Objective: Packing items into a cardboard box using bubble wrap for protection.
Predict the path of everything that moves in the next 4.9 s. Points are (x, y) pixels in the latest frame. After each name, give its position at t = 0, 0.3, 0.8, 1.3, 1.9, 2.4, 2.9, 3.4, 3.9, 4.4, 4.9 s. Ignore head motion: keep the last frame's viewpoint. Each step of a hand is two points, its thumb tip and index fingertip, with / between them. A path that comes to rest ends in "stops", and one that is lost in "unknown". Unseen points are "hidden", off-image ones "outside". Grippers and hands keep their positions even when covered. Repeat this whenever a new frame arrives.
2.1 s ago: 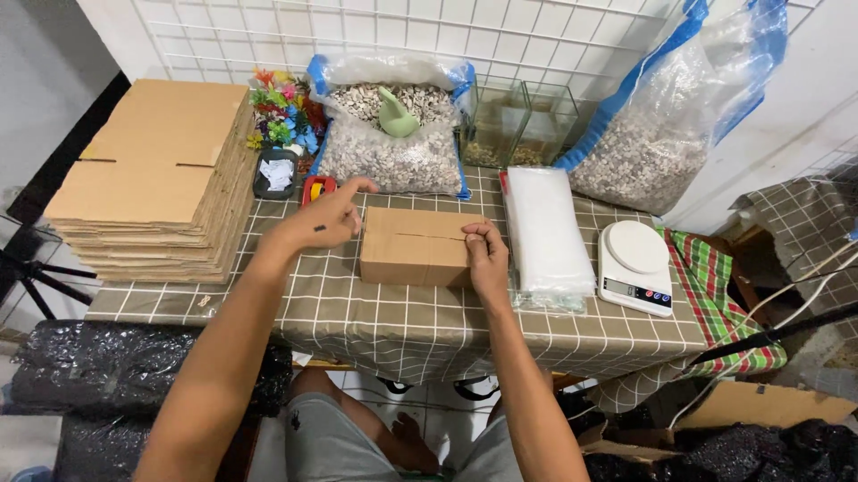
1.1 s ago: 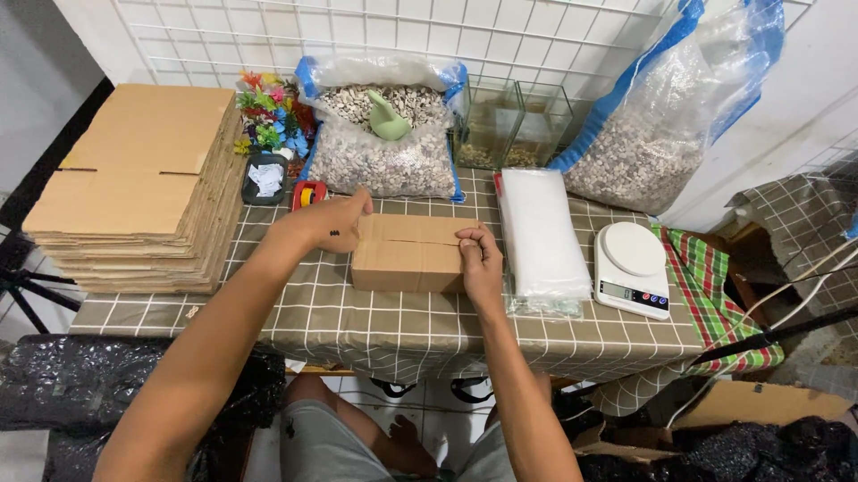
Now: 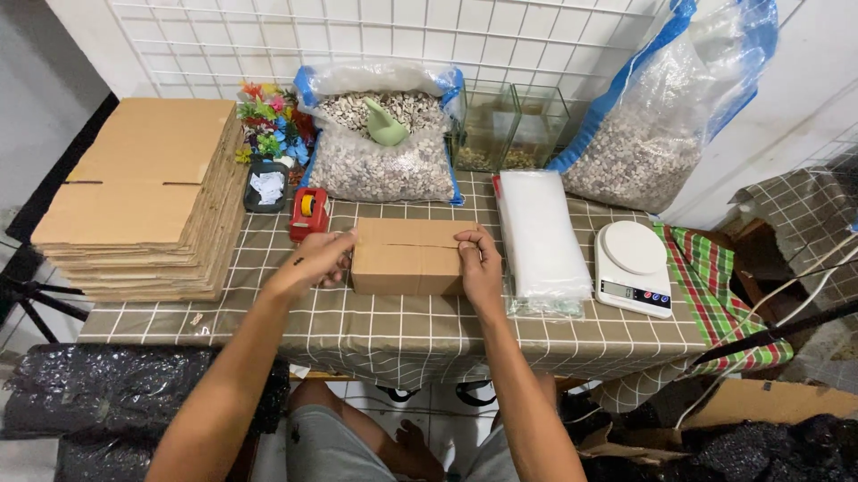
left hand: (356, 233)/(354, 252) (355, 236)/(355, 252) (356, 232)/(351, 262) (357, 235)/(351, 263) (367, 231)/(357, 255) (353, 233)/(358, 252) (295, 204)/(294, 229) (302, 213)/(297, 220) (294, 223)/(299, 227) (298, 231)/(299, 232) (293, 226)/(300, 227)
right hand: (464, 245)/(457, 237) (465, 245)/(457, 237) (464, 244)/(456, 237) (464, 243)/(457, 236) (464, 242)/(456, 234) (464, 244)/(457, 237) (463, 245)/(456, 239) (463, 247)/(456, 239) (464, 246)/(456, 240) (464, 246)/(456, 240) (486, 229)/(482, 223)

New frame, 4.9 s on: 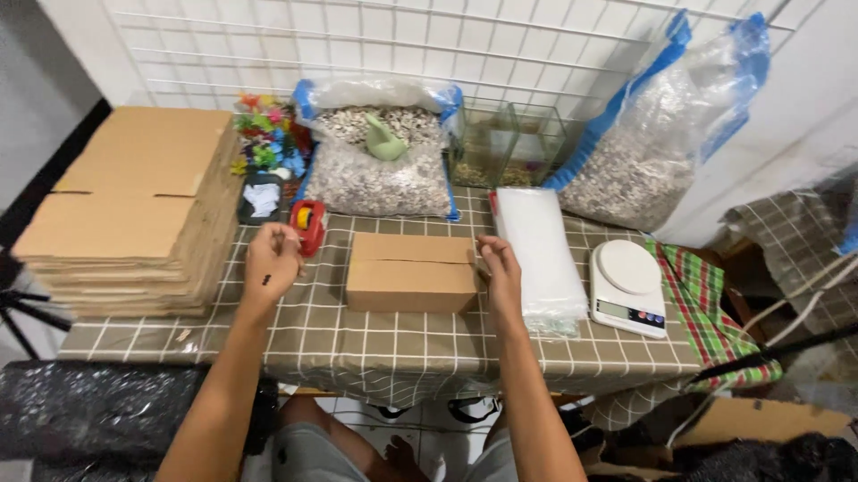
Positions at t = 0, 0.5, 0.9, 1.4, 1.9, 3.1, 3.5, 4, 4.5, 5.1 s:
piece of clear tape: (286, 238) (485, 265) (486, 267) (484, 262) (479, 264) (477, 266) (479, 273) hidden hidden hidden
left hand: (289, 238)/(297, 239) (479, 268)/(496, 243) (480, 269)/(494, 246) (467, 288)/(467, 259) (474, 288)/(470, 252) (472, 290)/(472, 266) (473, 289)/(473, 268) (473, 290)/(474, 266) (428, 262)/(416, 218) (369, 260)/(337, 228)
right hand: (486, 245)/(481, 239) (487, 268)/(482, 262) (486, 271)/(481, 268) (488, 262)/(484, 268) (479, 257)/(481, 268) (481, 265)/(482, 275) (479, 265)/(472, 275) (485, 273)/(475, 262) (476, 288)/(484, 270) (430, 296)/(463, 258)

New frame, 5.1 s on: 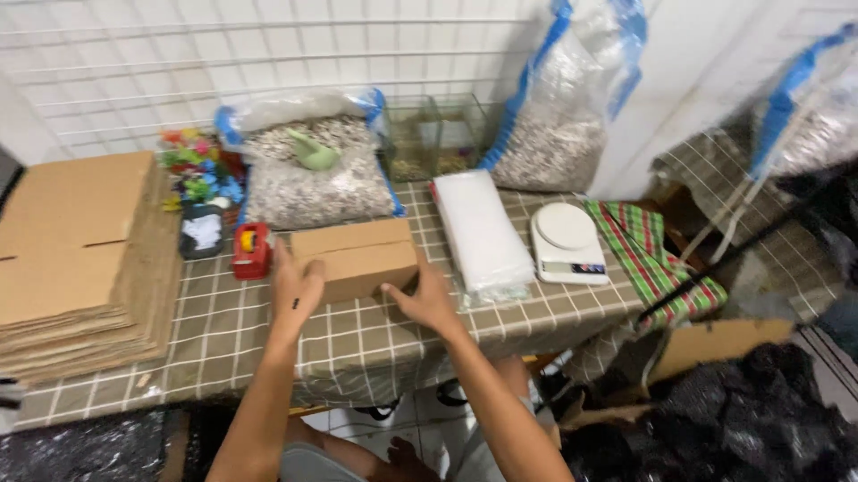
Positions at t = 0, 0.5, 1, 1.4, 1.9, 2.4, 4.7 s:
small closed cardboard box: (354, 260) (329, 250) stops
small black bubble wrap scrap: hidden hidden hidden hidden hidden outside (540, 334)
left hand: (317, 263)/(280, 240) (497, 331)/(495, 328) (550, 414)/(554, 414) (544, 410)/(543, 408) (560, 430)/(550, 421) (551, 425)/(547, 418) (551, 289)/(523, 271)
right hand: (380, 285)/(407, 244) (561, 391)/(562, 378) (696, 451)/(724, 447) outside (653, 413)/(657, 427) outside unknown

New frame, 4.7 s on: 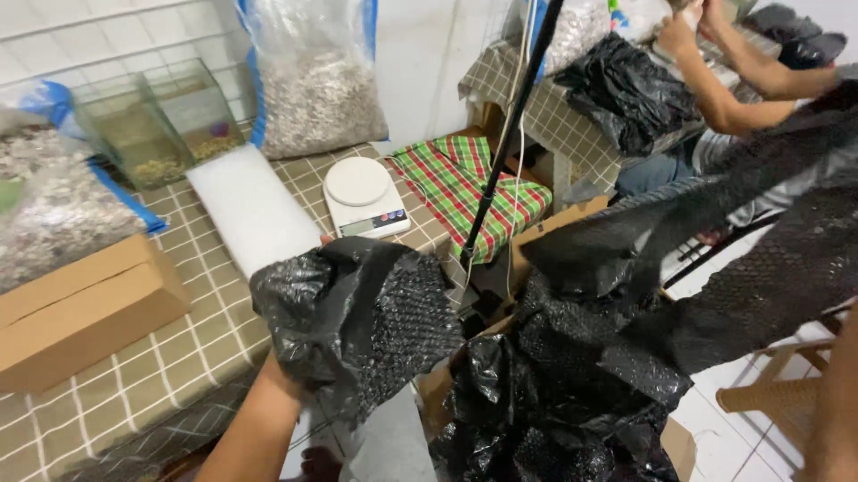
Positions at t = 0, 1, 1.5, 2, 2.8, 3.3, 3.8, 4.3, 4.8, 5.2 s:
large black bubble wrap sheet: hidden hidden hidden hidden (544, 469) (603, 440) (585, 369) (568, 359) (649, 361) (642, 362)
small black bubble wrap scrap: (355, 321) (440, 310) (402, 292) (324, 340) (411, 385) (421, 415) (515, 390) (489, 347) (526, 404) hidden
left hand: (340, 275)/(327, 259) (396, 303)/(377, 282) (341, 349)/(328, 321) (273, 327)/(273, 295) (392, 366)/(403, 353) (408, 385)/(419, 370) (536, 414)/(507, 354) (483, 356)/(465, 319) (536, 461)/(544, 446) (529, 407)/(526, 406)

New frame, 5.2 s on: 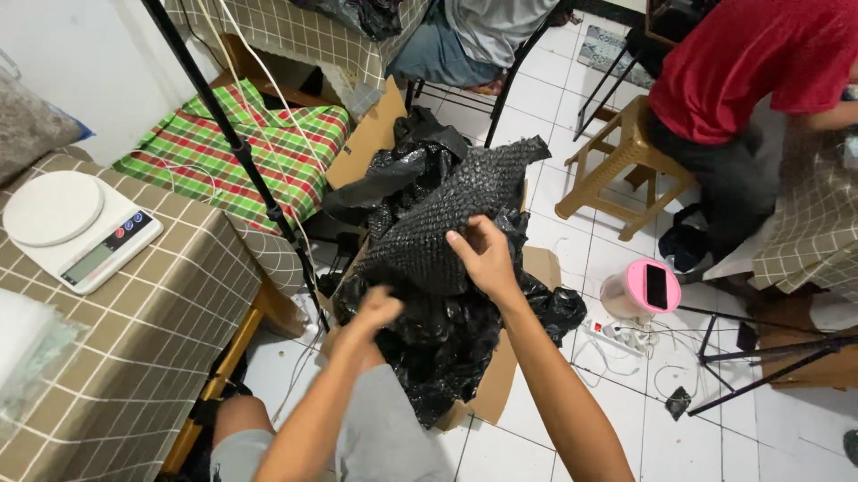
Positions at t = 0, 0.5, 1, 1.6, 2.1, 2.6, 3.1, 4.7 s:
large black bubble wrap sheet: (449, 221) (403, 241) (306, 211) (349, 248) (348, 238) (306, 318) outside outside
left hand: (401, 307)/(402, 308) (378, 232)/(384, 223) (266, 202)/(263, 200) (276, 252)/(290, 236) (339, 317)/(268, 259) (111, 302)/(117, 309) unknown
right hand: (448, 236)/(458, 227) (408, 281)/(420, 221) (505, 275)/(502, 277) (425, 244)/(427, 237) (406, 268)/(400, 233) (369, 205)/(370, 193) outside outside

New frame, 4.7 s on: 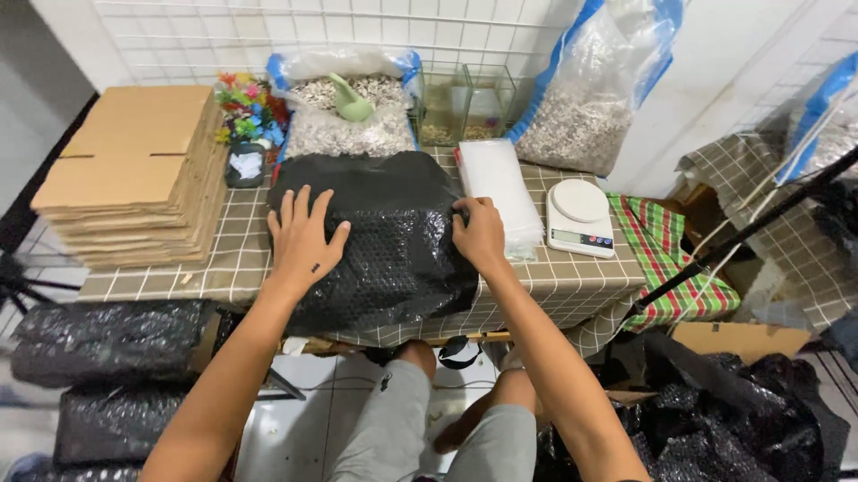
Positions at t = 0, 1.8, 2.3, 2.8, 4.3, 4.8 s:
large black bubble wrap sheet: (375, 241) (365, 229) (385, 249) (349, 7) (485, 245) (508, 290)
left hand: (345, 224)/(331, 195) (426, 398)/(420, 403) (305, 208)/(270, 219) (244, 104)/(225, 97) (328, 221)/(326, 172) (354, 195)/(351, 200)
right hand: (457, 218)/(456, 208) (400, 195)/(406, 177) (447, 189)/(459, 191) (534, 51)/outside (603, 230)/(600, 218) (579, 268)/(568, 255)

